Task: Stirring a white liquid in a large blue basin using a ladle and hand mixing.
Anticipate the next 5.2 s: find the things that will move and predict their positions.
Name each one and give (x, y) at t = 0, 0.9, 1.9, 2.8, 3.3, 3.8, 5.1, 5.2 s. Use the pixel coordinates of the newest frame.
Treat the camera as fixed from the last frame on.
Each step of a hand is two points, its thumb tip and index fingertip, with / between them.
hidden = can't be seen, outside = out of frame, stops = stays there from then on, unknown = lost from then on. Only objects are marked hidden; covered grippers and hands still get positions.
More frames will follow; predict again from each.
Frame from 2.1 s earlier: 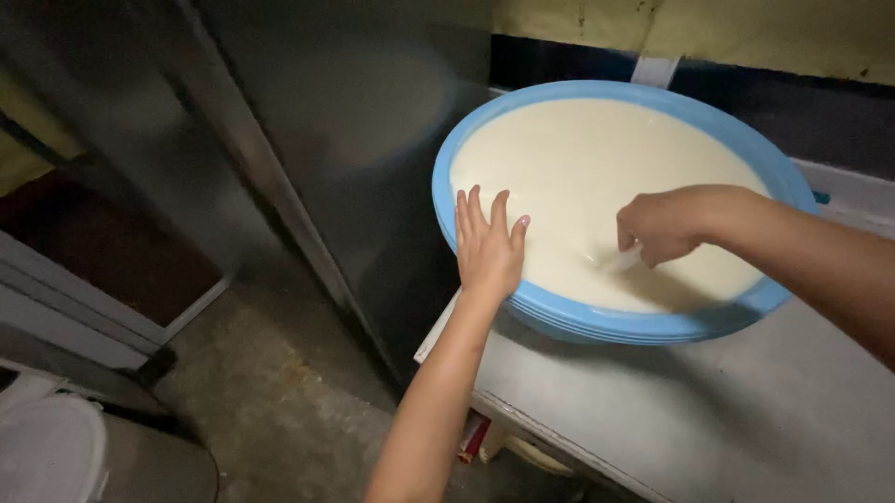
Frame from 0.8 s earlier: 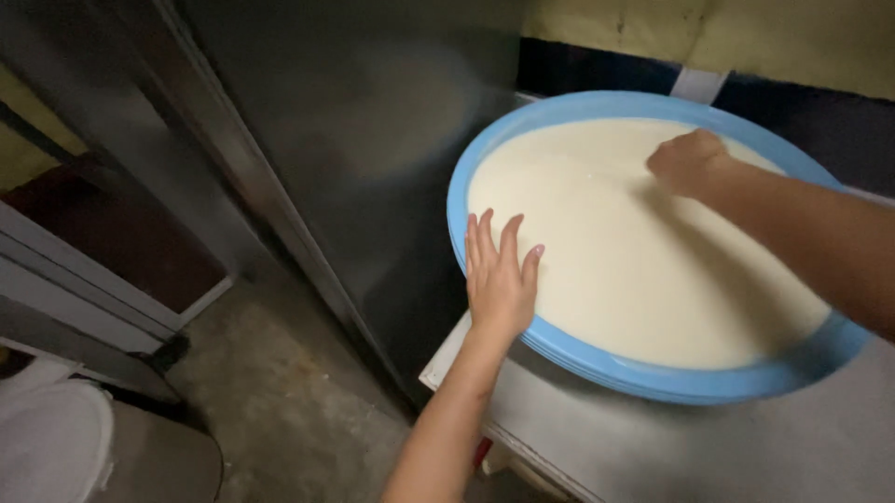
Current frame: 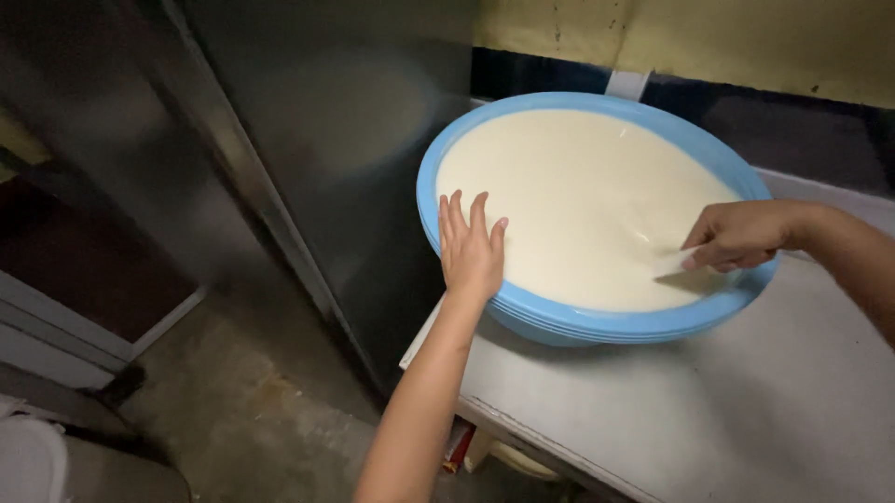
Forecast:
white plastic slotted ladle: (674, 263) (682, 202) (626, 152) (654, 257) (605, 218) (668, 175) (676, 187) (683, 200)
right hand: (692, 269)/(711, 280) (860, 220)/(842, 213) (675, 165)/(680, 165) (678, 259)/(693, 271) (726, 217)/(708, 221) (810, 204)/(811, 204) (697, 185)/(700, 180) (713, 194)/(713, 199)

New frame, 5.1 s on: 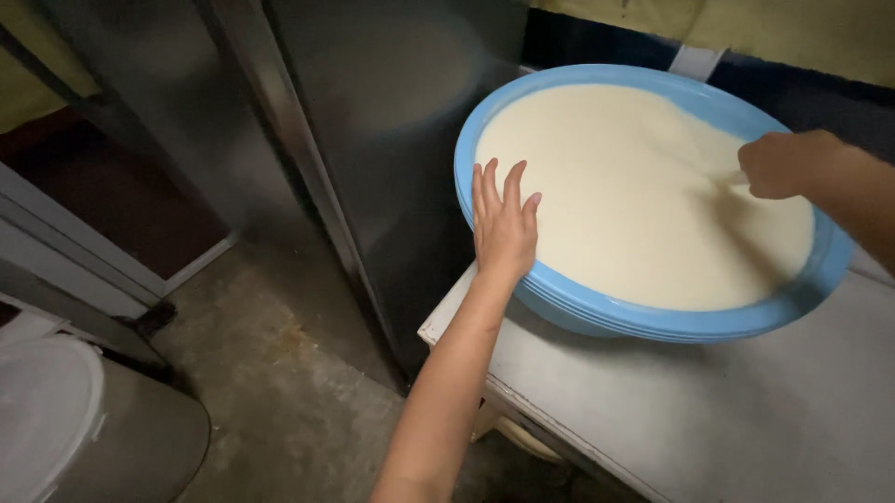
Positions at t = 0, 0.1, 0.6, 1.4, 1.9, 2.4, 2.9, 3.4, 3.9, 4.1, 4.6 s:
white plastic slotted ladle: (733, 180) (739, 195) (730, 253) (665, 174) (756, 159) (710, 119) (648, 124) (591, 124) (604, 178) (637, 204) (706, 196)
left hand: (534, 198)/(522, 166) (534, 198)/(522, 167) (539, 200)/(521, 168) (539, 198)/(521, 167) (543, 204)/(528, 172) (561, 206)/(545, 173) (553, 208)/(536, 175) (542, 205)/(529, 172) (549, 196)/(531, 166) (558, 193)/(538, 167) (565, 205)/(545, 174)
right hand: (758, 180)/(761, 175) (775, 192)/(773, 197) (758, 258)/(782, 268) (807, 189)/(801, 192) outside/(893, 205) (783, 172)/(784, 165) (681, 115)/(694, 118) (595, 120)/(619, 117) (614, 174)/(645, 166) (662, 192)/(692, 178) (827, 199)/(880, 210)

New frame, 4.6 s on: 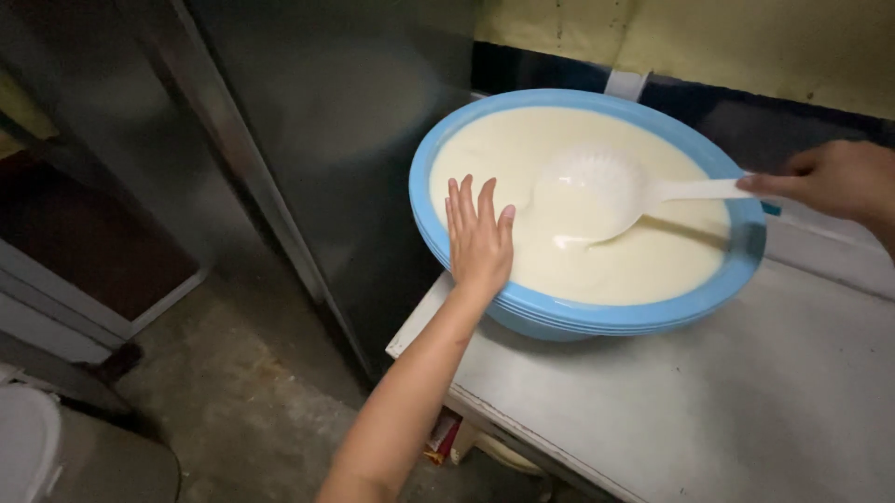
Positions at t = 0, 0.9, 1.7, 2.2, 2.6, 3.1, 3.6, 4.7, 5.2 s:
white plastic slotted ladle: (643, 193) (611, 104) (516, 108) (519, 107) (533, 100) (507, 125) (525, 116) (500, 160) (589, 210)
left hand: (508, 207)/(489, 181) (502, 202)/(482, 177) (493, 199)/(477, 172) (493, 203)/(476, 175) (490, 200)/(471, 172) (494, 201)/(474, 173) stops
right hand: (742, 186)/(789, 193) (679, 112)/(691, 115) (580, 102)/(604, 102) (595, 101)/(618, 105) (595, 88)/(607, 88) (561, 108)/(585, 101) (594, 99)/(615, 90) (564, 145)/(547, 137) (665, 203)/(683, 210)

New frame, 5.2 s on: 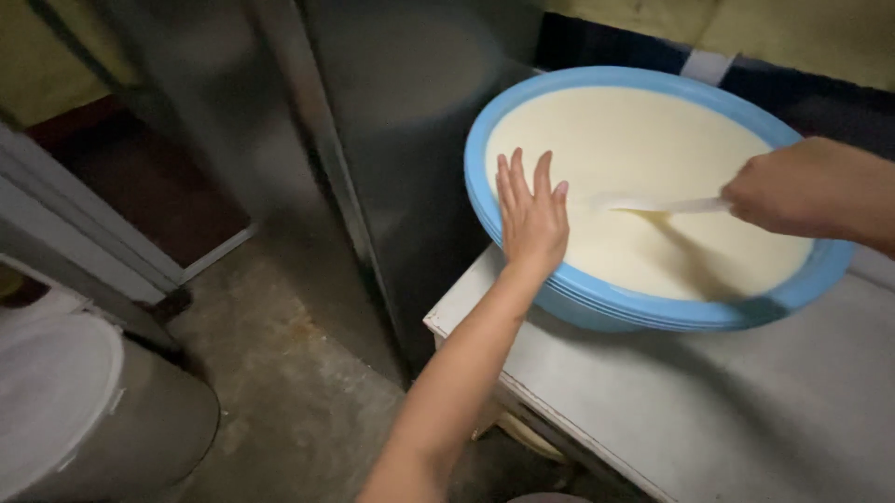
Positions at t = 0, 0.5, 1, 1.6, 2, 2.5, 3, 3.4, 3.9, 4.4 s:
white plastic slotted ladle: (657, 207) (770, 232) (751, 171) (755, 212) (758, 240) (642, 252) (582, 159) (613, 142) (743, 229) (616, 236)
right hand: (746, 208)/(766, 217) (886, 233)/(862, 212) (836, 181)/(822, 160) (750, 185)/(751, 187) (774, 249)/(786, 242) (668, 256)/(669, 264) (627, 145)/(627, 157) (661, 137)/(667, 145) (766, 232)/(780, 217) (630, 237)/(642, 238)

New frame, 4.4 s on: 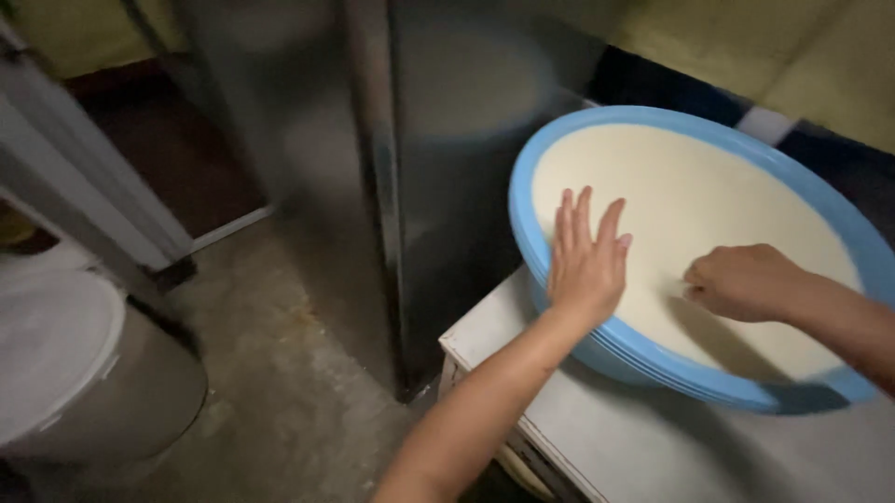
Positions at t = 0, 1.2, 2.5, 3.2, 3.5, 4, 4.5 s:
white plastic slotted ladle: (677, 289) (680, 210) (838, 293) (748, 350) (719, 319) (625, 218) (682, 209)
left hand: (626, 239)/(619, 203) (616, 242)/(610, 203) (634, 253)/(628, 216) (638, 254)/(639, 215) (628, 247)/(640, 208) (604, 244)/(619, 201) (599, 243)/(609, 202)
right hand: (694, 294)/(704, 297) (691, 211)/(702, 198) outside (889, 359)/(865, 344) (758, 314)/(747, 311) (661, 211)/(666, 215) (717, 203)/(734, 210)

